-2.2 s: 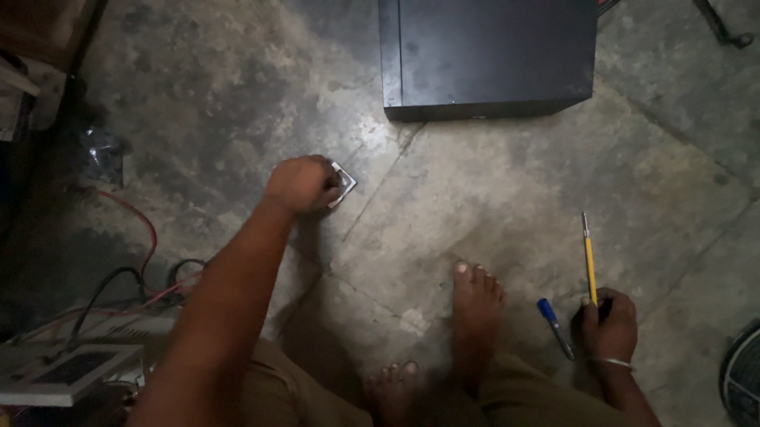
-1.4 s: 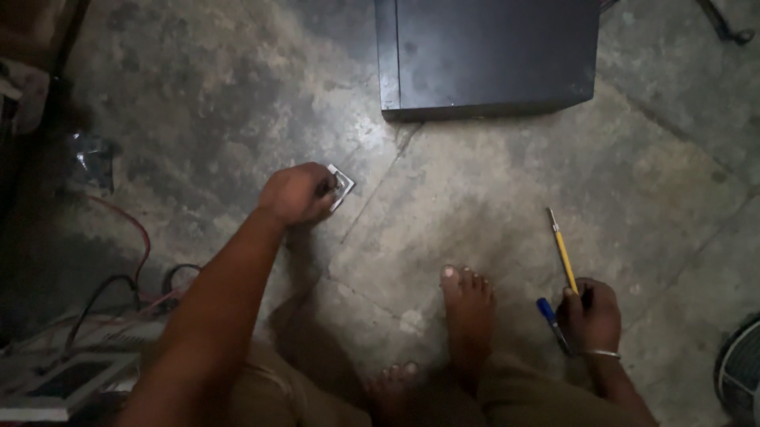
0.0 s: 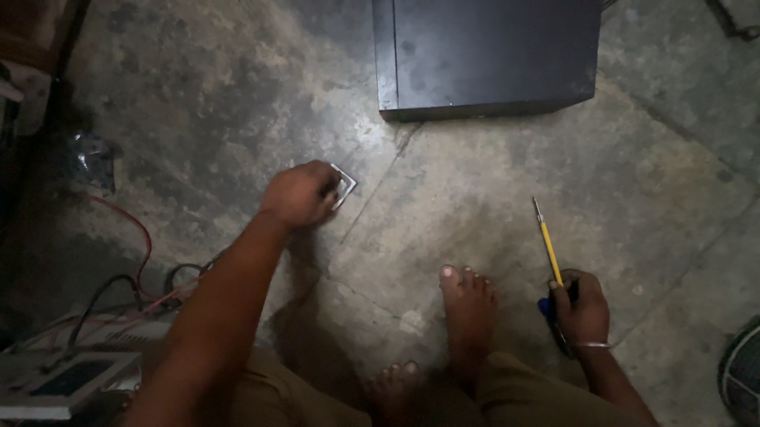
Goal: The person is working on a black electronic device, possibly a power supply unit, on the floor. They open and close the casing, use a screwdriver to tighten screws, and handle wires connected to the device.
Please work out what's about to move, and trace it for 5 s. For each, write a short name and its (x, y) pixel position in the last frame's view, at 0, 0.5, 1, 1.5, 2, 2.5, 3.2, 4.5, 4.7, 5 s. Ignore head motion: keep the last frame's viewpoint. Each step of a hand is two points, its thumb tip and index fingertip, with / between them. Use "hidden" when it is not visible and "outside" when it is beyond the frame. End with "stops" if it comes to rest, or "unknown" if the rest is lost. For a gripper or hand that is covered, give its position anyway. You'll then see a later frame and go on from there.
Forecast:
long yellow screwdriver with green handle: (558, 279) (555, 277) (552, 277) (555, 276) (552, 275) (553, 275) (554, 273) (556, 272) (553, 269) (540, 265)
left hand: (333, 197)/(332, 180) (328, 195)/(327, 186) (328, 199)/(329, 182) (326, 195)/(330, 184) (324, 198)/(330, 190) (325, 194)/(328, 188) (331, 199)/(329, 188) (323, 190)/(321, 180) (338, 175)/(336, 174) (458, 174)/(457, 195)
right hand: (553, 284)/(565, 279) (550, 283)/(562, 277) (549, 281)/(560, 276) (549, 280)/(560, 275) (546, 279)/(558, 273) (547, 280)/(559, 275) (549, 278)/(562, 272) (553, 276)/(562, 271) (551, 275)/(557, 264) (542, 279)/(545, 265)

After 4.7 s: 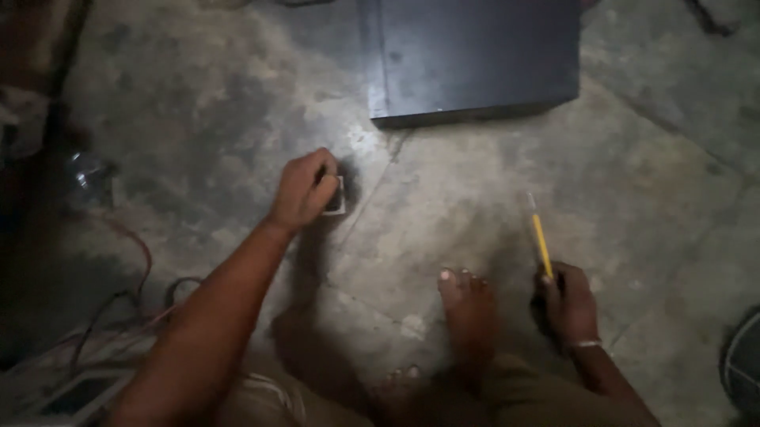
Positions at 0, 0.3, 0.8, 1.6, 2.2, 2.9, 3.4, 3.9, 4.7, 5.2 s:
long yellow screwdriver with green handle: (549, 273) (535, 268) (532, 271) (518, 262) (493, 215) (482, 209) stops
small metal screw: hidden hidden (481, 185) (480, 171) (464, 122) (465, 118) (476, 115) stops
left hand: (334, 182)/(332, 180) (452, 179)/(451, 200) (472, 172)/(483, 171) (471, 167)/(482, 172) (463, 117)/(472, 129) (462, 116)/(472, 119) (472, 141)/(479, 138) (493, 166)/(495, 177) (494, 165)/(496, 173) (496, 173)/(485, 184)
right hand: (546, 278)/(552, 267) (537, 282)/(540, 268) (539, 285)/(536, 263) (523, 278)/(521, 259) (496, 229)/(489, 214) (482, 216)/(475, 202) (483, 210)/(474, 203) (481, 207)/(476, 206) (486, 199)/(473, 210) (486, 191)/(476, 204)

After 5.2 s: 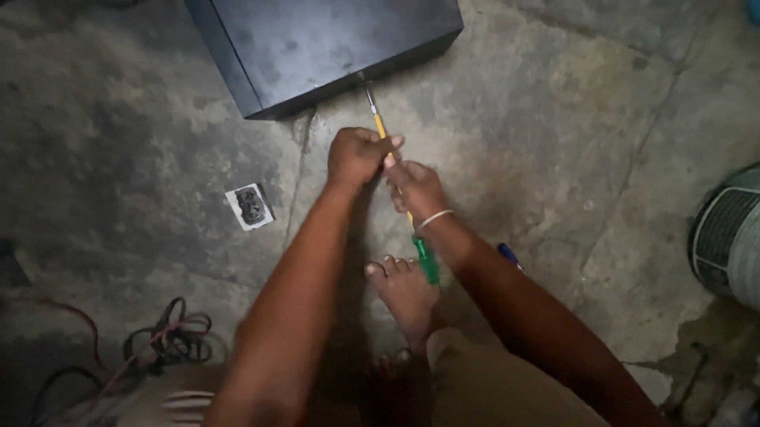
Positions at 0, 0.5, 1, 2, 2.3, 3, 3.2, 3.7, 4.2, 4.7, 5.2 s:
long yellow screwdriver with green handle: (397, 177) (404, 181) (402, 180) (426, 219) (423, 219) (419, 222) (418, 222) (415, 222) (415, 223) (414, 223) (390, 228)
left hand: (398, 140)/(392, 153) (401, 134)/(402, 146) (385, 132)/(385, 139) (258, 204)/(244, 204) (261, 203)/(252, 201) (267, 209)/(256, 202) (267, 207)/(258, 200) (265, 204)/(258, 198) (262, 209)/(257, 198) (260, 198)/(257, 191) (309, 159)/(313, 157)
right hand: (394, 161)/(389, 176) (398, 156)/(395, 171) (400, 157)/(396, 182) (421, 200)/(420, 221) (417, 203)/(413, 223) (412, 211)/(408, 224) (411, 212)/(406, 224) (408, 213)/(404, 225) (408, 213)/(404, 225) (408, 212)/(404, 224) (386, 227)/(380, 225)

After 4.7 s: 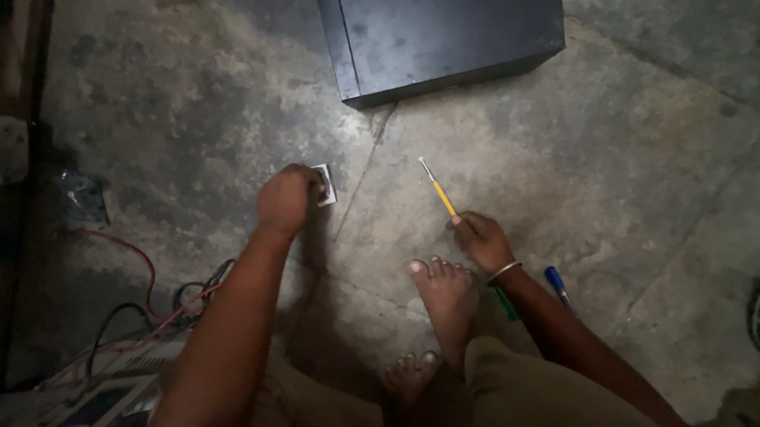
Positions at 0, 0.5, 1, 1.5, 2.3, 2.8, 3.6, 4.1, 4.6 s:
long yellow screwdriver with green handle: (462, 230) (439, 231) (443, 232) (404, 213) (399, 203) (403, 202) (403, 201) (402, 201) (409, 202)
small metal screw: hidden hidden (381, 160) (378, 123) (371, 115) (380, 113) stops
left hand: (319, 187)/(318, 180) (371, 156)/(373, 154) (376, 155)/(382, 158) (376, 119)/(377, 123) (382, 141)/(385, 140) (404, 148)/(400, 158) (406, 146)/(404, 159) (403, 155)/(390, 167) (405, 150)/(406, 163)
right hand: (457, 219)/(451, 230) (435, 230)/(429, 227) (435, 226)/(429, 221) (400, 201)/(388, 201) (399, 188)/(393, 194) (401, 182)/(393, 196) (402, 176)/(397, 191) (401, 179)/(393, 191) (403, 175)/(397, 197)

